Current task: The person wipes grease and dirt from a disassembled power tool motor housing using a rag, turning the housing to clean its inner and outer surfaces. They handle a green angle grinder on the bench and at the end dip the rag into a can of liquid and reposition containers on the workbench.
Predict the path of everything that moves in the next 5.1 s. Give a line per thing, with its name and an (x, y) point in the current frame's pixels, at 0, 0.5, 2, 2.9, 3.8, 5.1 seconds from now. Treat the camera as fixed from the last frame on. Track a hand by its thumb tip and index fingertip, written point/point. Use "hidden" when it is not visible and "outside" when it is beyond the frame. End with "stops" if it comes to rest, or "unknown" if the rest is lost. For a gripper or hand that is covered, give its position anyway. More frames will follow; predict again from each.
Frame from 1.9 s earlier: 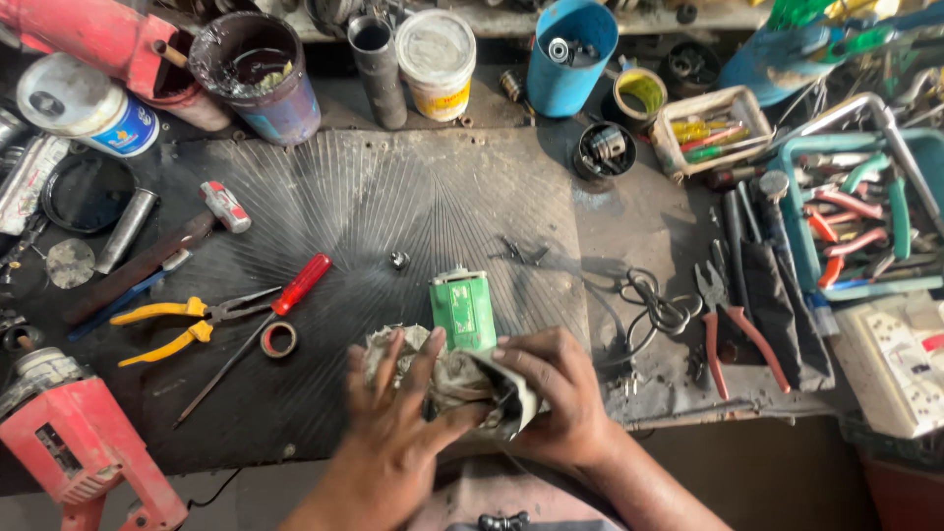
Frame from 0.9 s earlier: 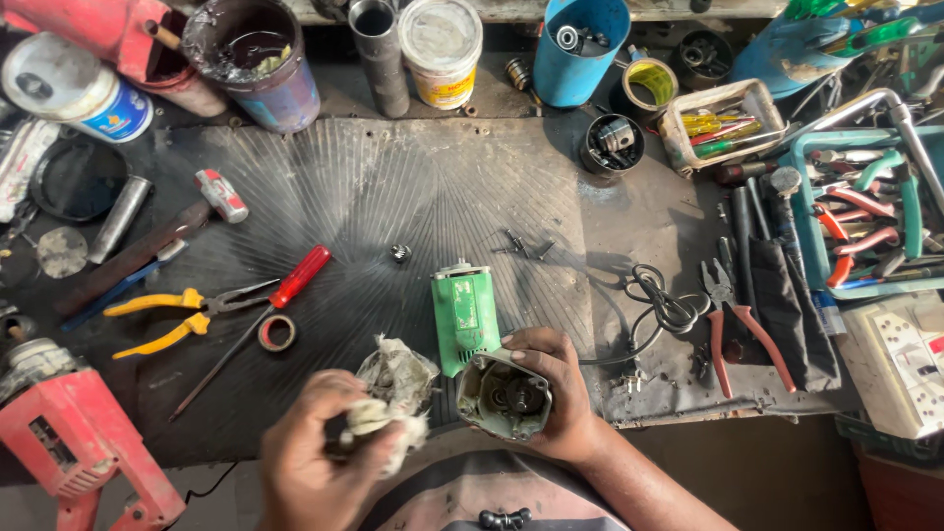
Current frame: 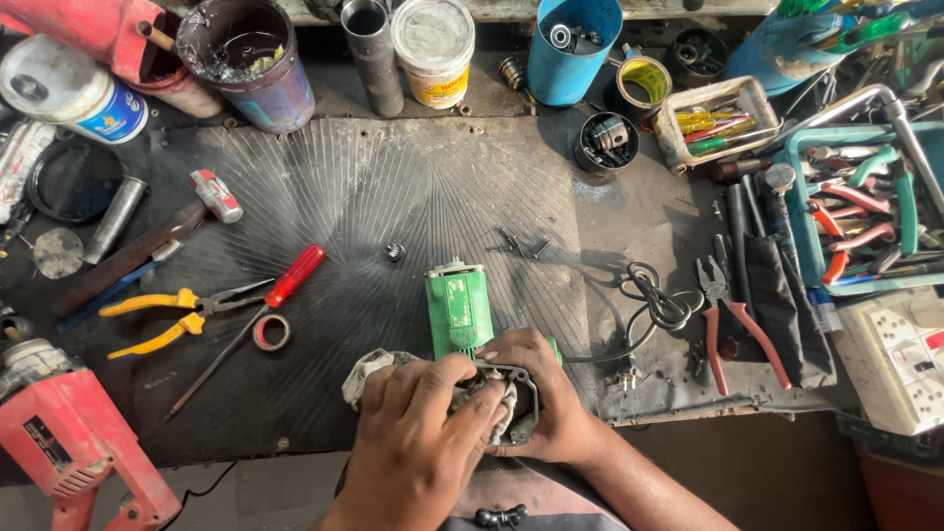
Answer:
dirty off-white rag: (443, 391) (394, 381) (408, 370) (400, 378) (415, 364) (390, 348)
silver metal gear housing with chuck: (506, 404) (516, 397) (495, 359) (527, 373) (495, 378) (468, 195)
left hand: (500, 418)/(496, 382) (509, 456)/(491, 447) (501, 437)/(497, 398) (368, 409)/(384, 365) (463, 449)/(460, 403) (381, 382)/(384, 359)
right hand: (474, 441)/(492, 356) (489, 442)/(506, 348) (495, 366)/(512, 323) (491, 408)/(539, 325) (475, 411)/(488, 332) (467, 226)/(484, 157)

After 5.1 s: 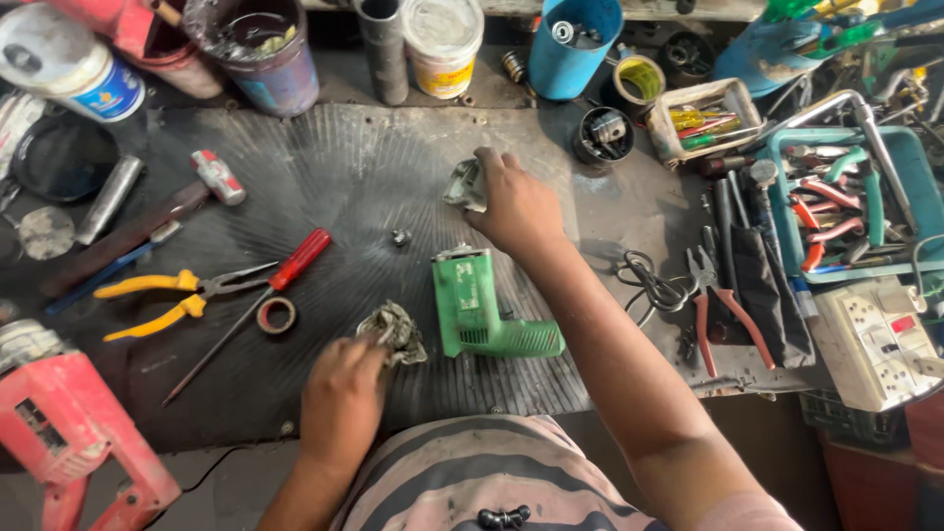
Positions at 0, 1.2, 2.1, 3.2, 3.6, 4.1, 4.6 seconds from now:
dirty off-white rag: (391, 335) (451, 410) (305, 304) (330, 228) stops
green power tool motor body with cord: (469, 305) (469, 305) (469, 305) (472, 301) (473, 341) (459, 342) (453, 357)
left hand: (380, 369)/(384, 347) outside/(435, 512) (317, 313)/(324, 274) (480, 304)/(436, 281) (455, 369)/(442, 310) (392, 262)/(404, 231) (420, 261)/(415, 238)
right hand: (467, 215)/(485, 148) (472, 326)/(472, 392) (421, 466)/(417, 377) (468, 344)/(506, 275) (475, 391)/(493, 300) (454, 382)/(459, 300) (451, 399)/(452, 316)

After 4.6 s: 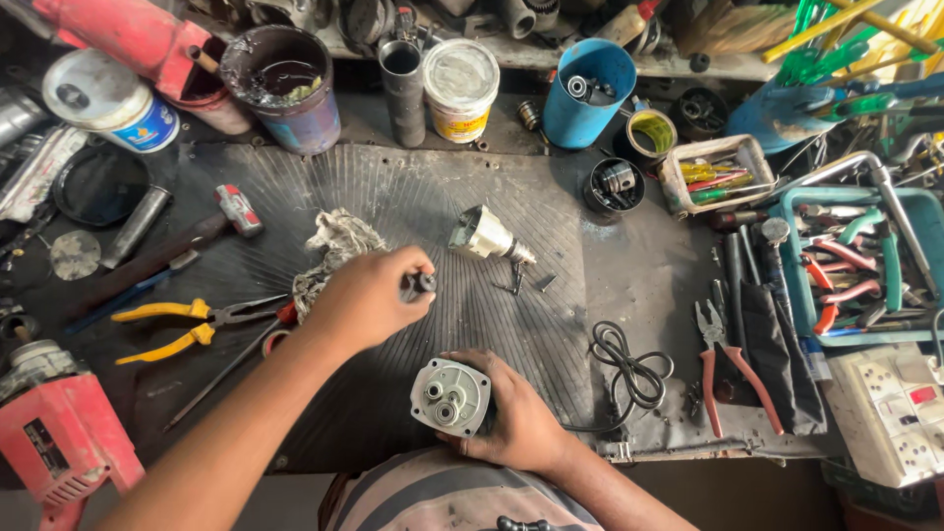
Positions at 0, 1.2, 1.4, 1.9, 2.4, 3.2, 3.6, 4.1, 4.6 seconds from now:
small dark metal gear: (417, 283) (433, 414) (435, 414) (430, 415) (432, 418) (428, 415) (433, 417) stops
left hand: (426, 298)/(423, 274) (427, 439)/(430, 393) (425, 438)/(430, 395) (421, 432)/(410, 392) (425, 445)/(432, 391) (414, 436)/(415, 401) (415, 437)/(422, 404) (421, 436)/(427, 409) (428, 443)/(426, 398)

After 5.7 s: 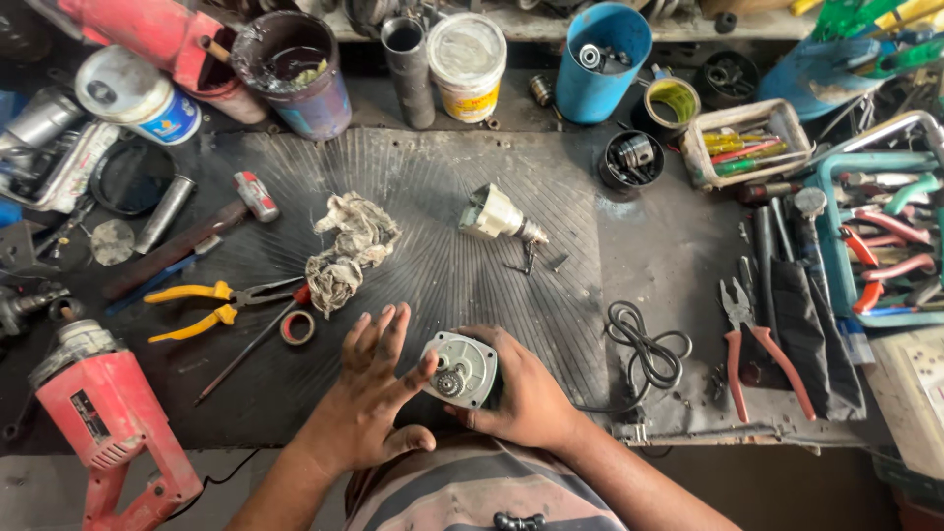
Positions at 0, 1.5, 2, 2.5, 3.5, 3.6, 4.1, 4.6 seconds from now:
green power tool motor body with cord: (459, 370) (518, 398) (519, 398) (521, 411) (491, 376) (492, 360) (476, 326) (480, 320)
small dark metal gear: (448, 383) hidden hidden hidden (492, 387) (496, 361) (479, 269) (481, 256)
white grease tub with blue label: (149, 105) (149, 105) (149, 105) (149, 105) (208, 200) (260, 269) (401, 379) (393, 364)
round white tub lid: (121, 83) (121, 83) (121, 83) (121, 83) (177, 185) (234, 255) (391, 375) (385, 365)
red cylindrical work lamp: (145, 30) hidden hidden hidden outside stops
right hand: (456, 413)/(463, 330) (521, 394)/(514, 363) (524, 391)/(508, 365) (533, 399)/(519, 377) (467, 415)/(514, 326) (466, 402)/(524, 317) (461, 334)/(495, 274) (466, 318)/(506, 273)

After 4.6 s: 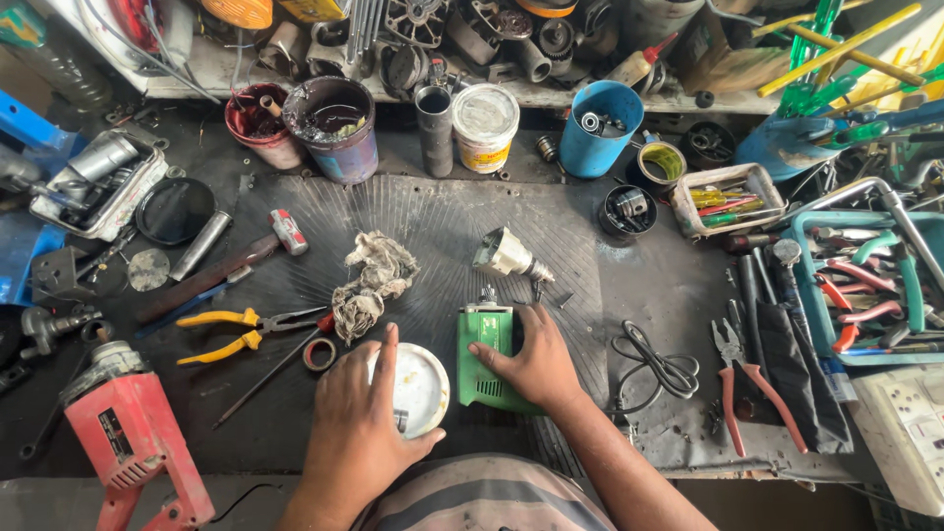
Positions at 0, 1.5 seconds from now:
small dark metal gear: (488, 294) (506, 299)
white grease tub with blue label: (404, 394) (435, 399)
round white tub lid: (404, 389) (346, 266)
left hand: (434, 436)/(386, 323) (377, 310)/(321, 218)
right hand: (475, 352)/(512, 310) (487, 353)/(533, 336)

